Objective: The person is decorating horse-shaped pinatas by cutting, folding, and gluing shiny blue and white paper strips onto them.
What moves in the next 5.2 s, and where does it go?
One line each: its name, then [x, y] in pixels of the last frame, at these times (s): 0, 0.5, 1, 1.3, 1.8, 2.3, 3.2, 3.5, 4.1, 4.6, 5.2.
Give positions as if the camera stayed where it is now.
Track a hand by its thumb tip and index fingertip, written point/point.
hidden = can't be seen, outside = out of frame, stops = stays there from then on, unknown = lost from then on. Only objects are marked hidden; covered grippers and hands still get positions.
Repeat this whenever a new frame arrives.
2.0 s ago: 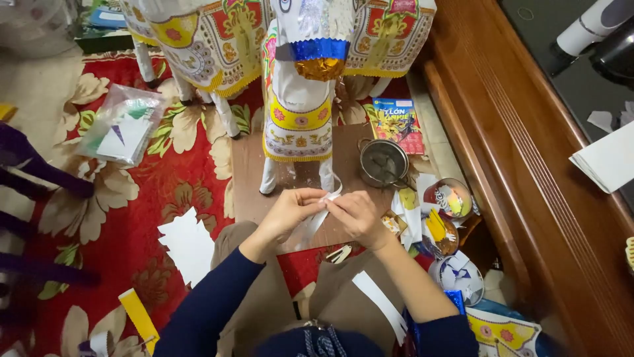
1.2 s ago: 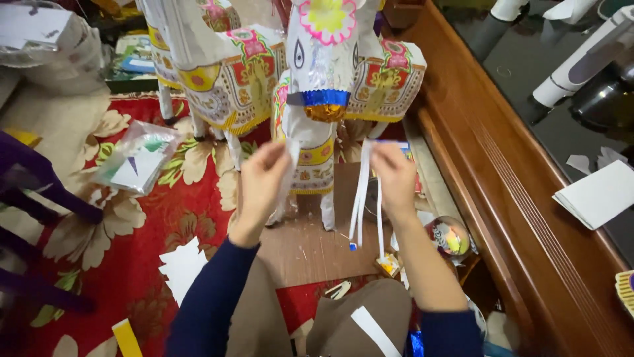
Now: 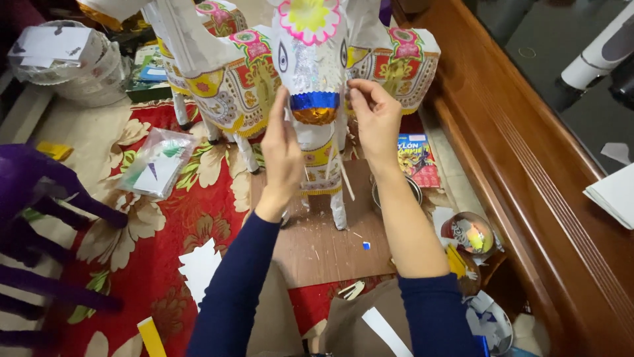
bundle of short yellow paper strips: [455, 262] [455, 262] [455, 262] [455, 262] [455, 262] [461, 266] [457, 271] [455, 270] [477, 220] [475, 216] [474, 222]
left hand: [285, 121]/[281, 85] [292, 125]/[285, 90] [287, 129]/[282, 99] [269, 154]/[264, 152] [288, 276]/[293, 273] [308, 292]/[312, 290] [296, 291]/[297, 290] [297, 291]/[298, 288] [291, 287]/[292, 285] [295, 285]/[296, 283] [300, 290]/[302, 288]
right hand: [351, 92]/[348, 83] [352, 110]/[339, 87] [345, 119]/[339, 97] [366, 155]/[381, 137] outside/[501, 353] [466, 288]/[467, 282] [456, 287]/[462, 273] [451, 284]/[466, 277] [479, 231]/[485, 224] [473, 235]/[482, 223] [457, 268]/[453, 260]

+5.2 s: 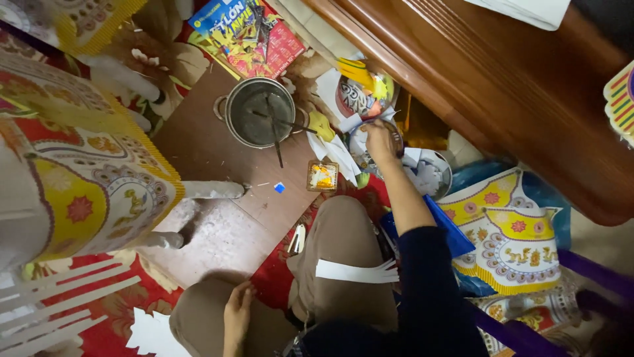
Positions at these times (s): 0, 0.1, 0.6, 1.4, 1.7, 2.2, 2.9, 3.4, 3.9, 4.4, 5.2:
small round paper flower cutout: hidden hidden hidden hidden [298, 254] [282, 283] [242, 298] [248, 306] [282, 296] [265, 292] [278, 284]
left hand: [249, 292]/[250, 283] [249, 293]/[251, 284] [250, 293]/[251, 284] [260, 287]/[259, 276] [299, 267]/[294, 257] [280, 280]/[283, 281] [245, 296]/[249, 293] [252, 306]/[253, 304] [278, 300]/[282, 291] [270, 299]/[269, 295] [276, 288]/[279, 284]
right hand: [371, 136]/[362, 130] [372, 137]/[370, 135] [372, 134]/[371, 131] [378, 146]/[374, 143] [303, 240]/[303, 248] [305, 261]/[302, 256] [367, 121]/[370, 122] unknown

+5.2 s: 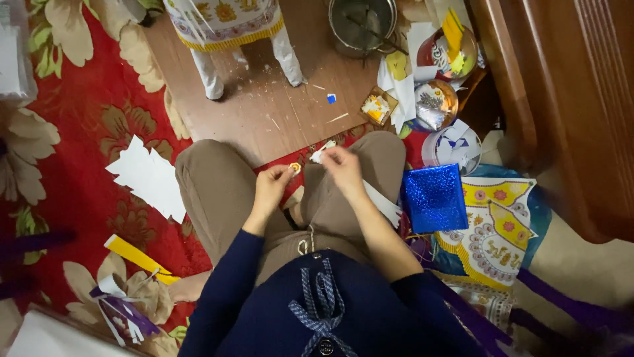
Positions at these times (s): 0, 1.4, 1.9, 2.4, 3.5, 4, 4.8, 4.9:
small round paper flower cutout: [294, 169] [325, 37] hidden hidden [279, 130] [273, 126] [271, 115] [267, 116]
small round paper flower cutout: [318, 157] hidden hidden hidden [284, 124] hidden hidden hidden
right hand: [323, 159]/[321, 156] [329, 38]/[326, 38] [340, 10]/[338, 8] [344, 5]/[341, 3] [292, 129]/[283, 125] [279, 136]/[264, 130] [275, 126]/[261, 124] [278, 127]/[263, 125]

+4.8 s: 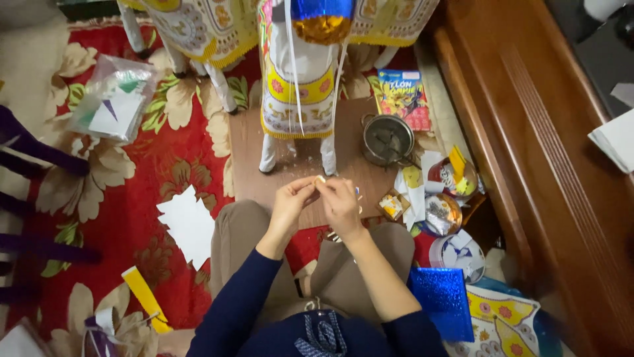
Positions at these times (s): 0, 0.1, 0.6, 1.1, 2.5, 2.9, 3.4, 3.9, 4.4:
white paper horse with blue muzzle band: [300, 69] [300, 69] [300, 69] [300, 69] [300, 69] [300, 69] [300, 69] [300, 69] [324, 80]
small round paper flower cutout: [320, 179] [318, 180] [315, 178] [260, 62] hidden hidden hidden hidden hidden
small round paper flower cutout: hidden hidden [326, 176] [364, 90] hidden hidden hidden hidden hidden
left hand: [313, 187]/[316, 179] [313, 184]/[314, 177] [310, 181]/[312, 175] [256, 67]/[255, 53] [293, 28]/outside [300, 26]/outside [284, 30]/outside [263, 168]/[252, 149] [273, 176]/[268, 166]
right hand: [322, 187]/[314, 182] [324, 188]/[315, 183] [330, 181]/[323, 179] [370, 96]/[361, 94] outside outside outside [344, 167]/[344, 161] [332, 177]/[332, 168]

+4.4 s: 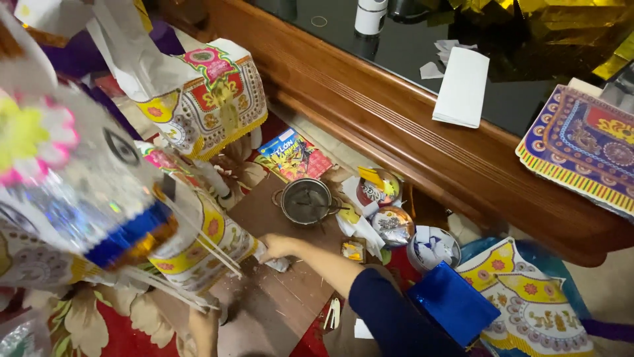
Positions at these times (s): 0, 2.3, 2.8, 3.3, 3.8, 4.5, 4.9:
white paper horse with gold muzzle: [40, 263] [40, 263] [40, 263] [40, 263] [86, 178] [111, 187] [198, 179]

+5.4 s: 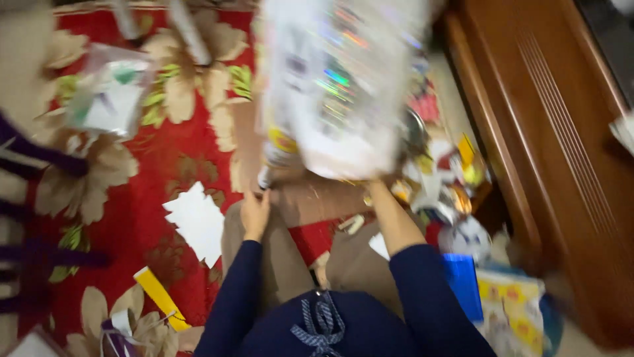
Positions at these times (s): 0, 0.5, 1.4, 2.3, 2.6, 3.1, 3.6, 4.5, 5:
white paper horse with gold muzzle: [332, 99] [271, 115] stops
shiny blue foil strip: hidden hidden outside [436, 275] [363, 272] [361, 278] [349, 267] [363, 278] [382, 292]
left hand: [271, 189]/[258, 194] [275, 206]/[269, 190] [299, 223]/[306, 214] [379, 280]/[380, 296] [361, 254]/[370, 255] [376, 276]/[373, 272] [358, 252]/[360, 252] [372, 273]/[373, 271] [396, 289]/[396, 285]
right hand: [339, 167]/[343, 159] [373, 220]/[377, 213] outside [416, 297]/[426, 298] [365, 303]/[364, 301] [374, 268]/[376, 267] [385, 274]/[387, 272] [426, 309]/[426, 306] [436, 349]/[449, 324]

